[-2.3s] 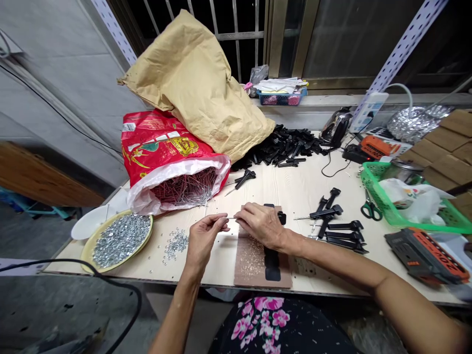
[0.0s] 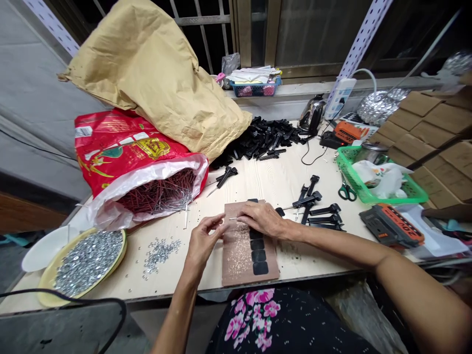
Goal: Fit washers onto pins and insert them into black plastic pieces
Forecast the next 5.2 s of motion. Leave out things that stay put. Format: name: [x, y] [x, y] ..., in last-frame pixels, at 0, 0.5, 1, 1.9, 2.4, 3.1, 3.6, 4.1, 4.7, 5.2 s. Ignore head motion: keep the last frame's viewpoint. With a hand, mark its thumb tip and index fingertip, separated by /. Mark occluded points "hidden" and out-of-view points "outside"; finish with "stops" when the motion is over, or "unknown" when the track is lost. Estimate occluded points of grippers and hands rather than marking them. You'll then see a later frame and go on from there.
black plastic piece with metal pin: [267, 214] [311, 197] [311, 197] hidden hidden hidden hidden hidden hidden hidden
black plastic piece with metal pin: [225, 178] [225, 178] [225, 178] [225, 178] [224, 180] [225, 213] [234, 218] [248, 219] [255, 217] [252, 224]
left hand: [227, 224]/[224, 216] [238, 223]/[232, 214] [238, 223]/[233, 214] [232, 227]/[232, 220] [159, 254]/[164, 247] [179, 232]/[181, 233] [197, 223]/[197, 222] [207, 222]/[206, 217] [215, 222]/[215, 219] [218, 223]/[218, 220]
right hand: [242, 218]/[242, 218] [268, 225]/[271, 228] [267, 221]/[269, 229] [238, 188]/[240, 189] [220, 186]/[217, 187] [219, 215]/[207, 215] [218, 223]/[210, 220] [224, 222]/[220, 220] [225, 222]/[228, 221] [227, 221]/[229, 223]

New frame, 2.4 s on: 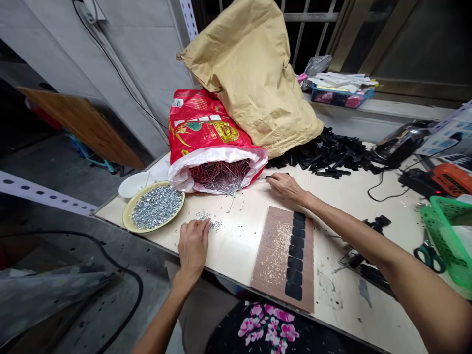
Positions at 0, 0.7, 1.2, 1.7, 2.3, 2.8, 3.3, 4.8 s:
black plastic piece with metal pin: [276, 179] [280, 215] [290, 225] [305, 231] [313, 233] [308, 239] [376, 230] hidden
left hand: [210, 225]/[213, 219] [233, 213]/[231, 214] [256, 214]/[252, 211] [264, 216]/[260, 211] [269, 220]/[266, 216] [271, 221]/[268, 218] [288, 226]/[280, 213] [282, 232]/[282, 224]
right hand: [272, 184]/[268, 183] [275, 214]/[264, 210] [274, 222]/[265, 216] [279, 223]/[273, 220] [278, 223]/[279, 223] [280, 224]/[279, 225] [318, 222]/[316, 225] [289, 184]/[287, 184]

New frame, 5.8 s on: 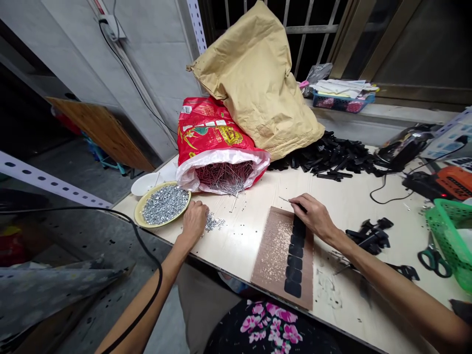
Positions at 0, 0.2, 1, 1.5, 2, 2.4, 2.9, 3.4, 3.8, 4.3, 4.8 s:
black plastic piece with metal pin: [304, 206] [297, 211] [283, 218] [300, 218] [318, 222] [324, 224] [326, 228] [336, 238] [347, 240] [346, 242] [352, 243]
left hand: [208, 210]/[209, 216] [207, 208]/[209, 212] [232, 205]/[231, 206] [259, 207]/[255, 205] [266, 212]/[263, 210] [270, 215]/[266, 213] [273, 217]/[269, 216] [286, 222]/[281, 220] [290, 221]/[283, 220] [289, 221]/[283, 222] [293, 222]/[287, 222]
right hand: [295, 205]/[289, 203] [288, 209]/[281, 207] [272, 216]/[263, 209] [273, 216]/[265, 209] [278, 215]/[276, 214] [281, 217]/[279, 218] [280, 220]/[280, 220] [290, 226]/[290, 226] [291, 224]/[293, 227] [292, 226]/[292, 227] [296, 228]/[294, 227]

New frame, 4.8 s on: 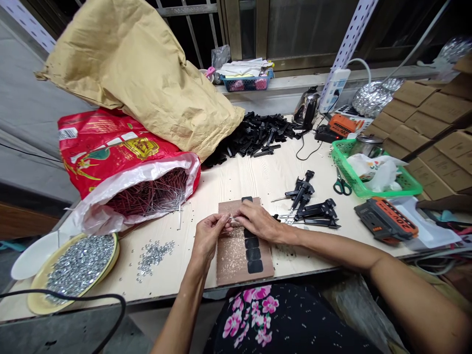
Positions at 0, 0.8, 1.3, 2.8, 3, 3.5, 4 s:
black plastic piece with metal pin: [260, 219] [308, 191] [308, 191] hidden hidden hidden hidden
left hand: [231, 217]/[230, 218] [230, 215]/[226, 208] [230, 215]/[226, 209] [243, 171]/[240, 169] [249, 167]/[252, 169] [258, 172]/[257, 171] [251, 165]/[251, 167]
right hand: [236, 220]/[236, 219] [258, 224]/[259, 228] unknown

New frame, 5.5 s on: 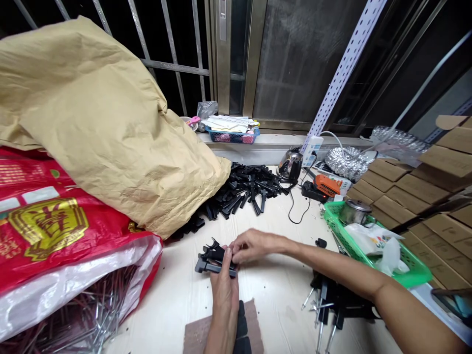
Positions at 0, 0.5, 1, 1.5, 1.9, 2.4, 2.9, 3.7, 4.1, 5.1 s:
bunch of black plastic pieces: [215, 260] [216, 257] [227, 251] [216, 279] outside hidden hidden hidden hidden hidden
left hand: [233, 249]/[226, 248] [236, 250]/[229, 251] [247, 252]/[242, 241] [245, 278]/[235, 265] outside outside unknown
right hand: [233, 251]/[234, 255] [237, 215]/[234, 214] [239, 242]/[238, 235] [239, 284]/[236, 282] outside unknown

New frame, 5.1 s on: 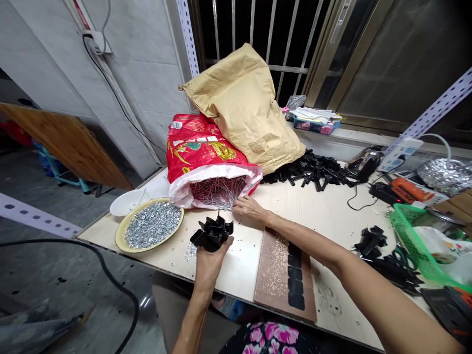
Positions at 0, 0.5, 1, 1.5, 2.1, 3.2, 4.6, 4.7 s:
bunch of black plastic pieces: [212, 234] [225, 230] [216, 229] [206, 227] [219, 219] [216, 220] [238, 213] [240, 209]
right hand: [236, 209]/[234, 212] [238, 204]/[239, 197] [233, 198]/[233, 200] [227, 195]/[228, 197] [229, 210]/[219, 212] [248, 203]/[245, 202] [239, 199]/[233, 198] [245, 199]/[238, 188]

